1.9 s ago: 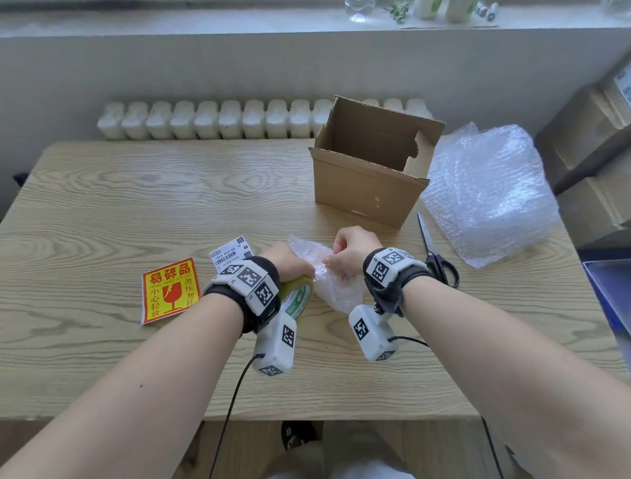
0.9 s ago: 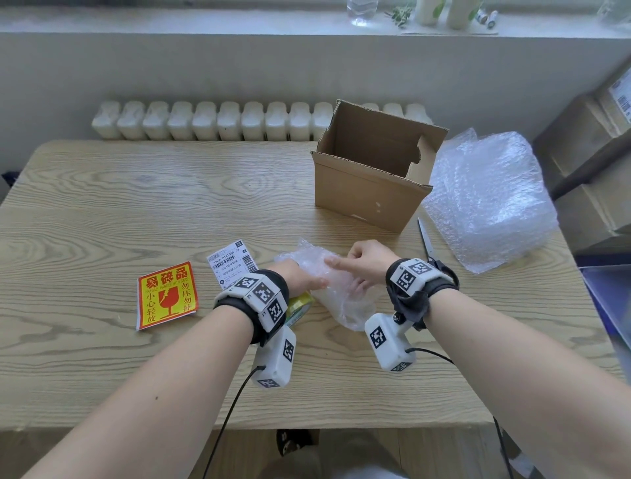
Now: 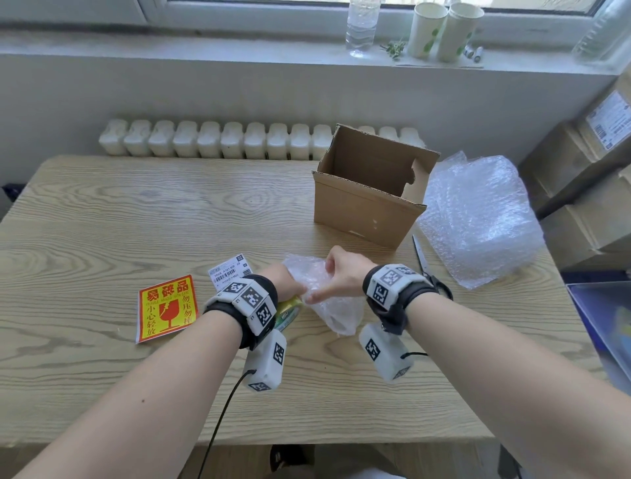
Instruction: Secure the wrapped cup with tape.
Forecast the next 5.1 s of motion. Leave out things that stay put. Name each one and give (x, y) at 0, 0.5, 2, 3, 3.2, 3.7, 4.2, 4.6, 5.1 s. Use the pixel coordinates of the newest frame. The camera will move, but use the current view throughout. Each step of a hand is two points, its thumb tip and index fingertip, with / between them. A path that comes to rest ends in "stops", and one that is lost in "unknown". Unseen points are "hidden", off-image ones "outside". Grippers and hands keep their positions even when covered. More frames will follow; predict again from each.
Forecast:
cup wrapped in bubble wrap: (327, 296) (324, 276) (323, 270) (343, 276) (346, 278) (336, 277) (343, 278) (344, 273) (349, 273)
roll of clear tape: (287, 313) (295, 298) (297, 234) (318, 200) (318, 208) (314, 249) (311, 290) (313, 295) (311, 279)
left hand: (303, 290)/(289, 296) (313, 270)/(301, 277) (310, 224)/(307, 232) (360, 266)/(349, 245) (357, 263)/(349, 248) (345, 272)/(324, 244) (351, 264)/(319, 264) (347, 261)/(316, 269) (332, 251)/(323, 258)
right hand: (305, 301)/(327, 270) (323, 294)/(332, 246) (343, 274)/(344, 265) (350, 267)/(358, 262) (348, 265)/(358, 261) (346, 256)/(368, 250) (347, 243)/(351, 239) (358, 252)/(354, 223) (359, 244)/(351, 239)

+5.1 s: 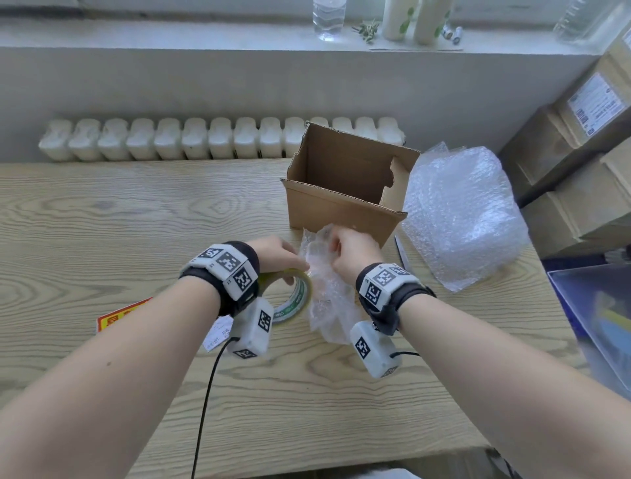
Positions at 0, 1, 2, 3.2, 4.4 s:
cup wrapped in bubble wrap: (328, 286) (320, 287) (321, 284) (348, 281) (344, 292)
roll of clear tape: (287, 296) (275, 283) (257, 305) (312, 285) (313, 292)
black-handled scissors: (402, 255) (402, 255) (402, 255) (402, 255) (413, 283)
left hand: (308, 264)/(300, 272) (287, 267)/(273, 271) (278, 278)/(264, 292) (330, 256)/(327, 263) (328, 260)/(324, 273)
right hand: (338, 255)/(329, 249) (321, 256)/(321, 253) (299, 268)/(314, 243) (341, 252)/(345, 247) (417, 293)/(432, 297)

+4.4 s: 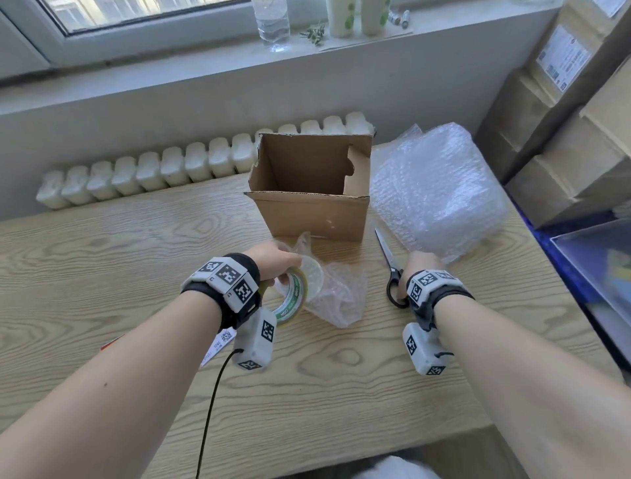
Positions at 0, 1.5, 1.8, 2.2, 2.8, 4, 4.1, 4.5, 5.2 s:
roll of clear tape: (287, 294) (289, 302) (286, 304) (286, 303) (287, 302) (283, 301) (281, 304) (288, 305) (261, 308)
black-handled scissors: (393, 271) (351, 313) (338, 304) (341, 301) (333, 307) (351, 317) (355, 310) (374, 290) (374, 290)
left hand: (297, 261)/(296, 275) (292, 267)/(291, 279) (291, 272)/(291, 283) (292, 271)/(290, 283) (294, 274)/(293, 284) (289, 269)/(299, 259) (288, 274)/(299, 263) (294, 275)/(306, 266) (280, 281)/(286, 288)
right hand: (399, 280)/(411, 282) (340, 298)/(371, 325) (333, 294)/(362, 316) (337, 292)/(369, 309) (328, 292)/(358, 313) (347, 310)/(385, 310) (363, 322)/(391, 303) (373, 299)/(395, 291) (401, 275)/(405, 274)

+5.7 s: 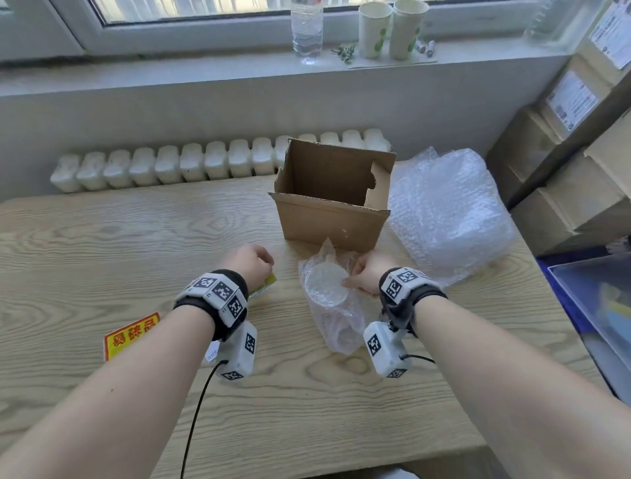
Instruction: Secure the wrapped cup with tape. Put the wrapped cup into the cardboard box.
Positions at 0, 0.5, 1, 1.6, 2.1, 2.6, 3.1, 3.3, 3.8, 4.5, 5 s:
cup wrapped in bubble wrap: (331, 296) (332, 294) (348, 296) (341, 300) (341, 303) (344, 301) (341, 303) (342, 303) (328, 305) (340, 162) (301, 135)
roll of clear tape: (262, 284) (263, 317) stops
black-handled scissors: (395, 287) (386, 269) stops
open cardboard box: (332, 196) (332, 196) (332, 196) (332, 196) (332, 196) (332, 196) (332, 196) (332, 196) (332, 196) (324, 212) (322, 217)
left hand: (264, 264)/(273, 263) (288, 279)/(275, 260) (329, 292)/(315, 246) (316, 300)/(312, 276) (309, 289)/(299, 291) (309, 279)/(301, 282) (332, 296)/(319, 280) (335, 294)/(320, 289) (320, 269)/(314, 266) (263, 155)/(279, 132) (276, 189)/(287, 171)
right hand: (340, 284)/(356, 282) (338, 295)/(364, 311) (397, 296)/(394, 302) (371, 303)/(379, 302) (382, 281)/(383, 286) (394, 291)/(392, 287) (351, 299)/(370, 275) (346, 297)/(356, 260) (339, 336)/(333, 281) (344, 177)/(355, 132) (303, 163)/(318, 122)

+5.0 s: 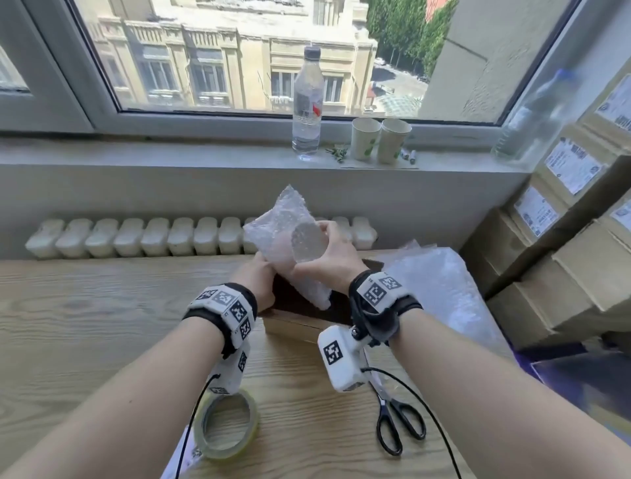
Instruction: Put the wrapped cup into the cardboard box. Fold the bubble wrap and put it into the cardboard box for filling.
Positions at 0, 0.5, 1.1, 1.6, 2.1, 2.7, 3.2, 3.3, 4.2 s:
cup wrapped in bubble wrap: (294, 242) (307, 302) (294, 357) stops
black-handled scissors: (387, 407) (387, 407) (387, 407) (387, 407) (387, 407) (387, 407) (387, 400) (388, 401) (416, 418)
open cardboard box: (308, 308) (312, 339) (295, 349) (299, 343) (306, 357) (294, 345) stops
bubble wrap sheet: (439, 291) (439, 291) (439, 291) (439, 291) (439, 291) (439, 291) (439, 291) (439, 291) (438, 306)
left hand: (264, 284)/(276, 265) (254, 326)/(280, 279) (228, 370)/(242, 298) (229, 373)/(242, 304) (278, 360)/(285, 321) (380, 418)/(390, 413) (386, 425)/(376, 416) (381, 423)/(375, 418) (412, 366)/(416, 363)
right hand: (294, 269)/(312, 228) (322, 337)/(318, 277) (314, 363)/(296, 316) (331, 353)/(323, 345) (379, 344)/(368, 348) (436, 429)/(424, 431) (419, 397)/(397, 390) (417, 393)/(408, 393) (438, 343)/(442, 353)

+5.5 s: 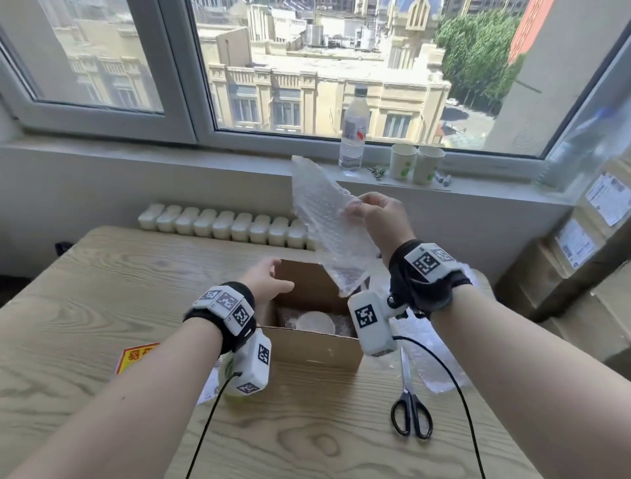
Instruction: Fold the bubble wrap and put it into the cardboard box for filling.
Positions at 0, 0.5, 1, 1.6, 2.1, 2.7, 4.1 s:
open cardboard box: (314, 316) (323, 324) stops
bubble wrap sheet: (330, 224) (311, 268) (332, 274) (314, 297) (318, 301) (323, 321) (319, 321)
left hand: (293, 282)/(279, 260) (261, 210)/(267, 220) (284, 271)/(280, 255) (263, 289)/(277, 270) (288, 307)/(302, 275) (308, 294)/(312, 298) (303, 301)/(312, 291)
right hand: (351, 210)/(350, 214) (321, 249)/(332, 245) (385, 238)/(379, 243) (355, 271)/(366, 292) (338, 318)/(333, 301) (344, 339)/(346, 319) (332, 314)/(329, 303)

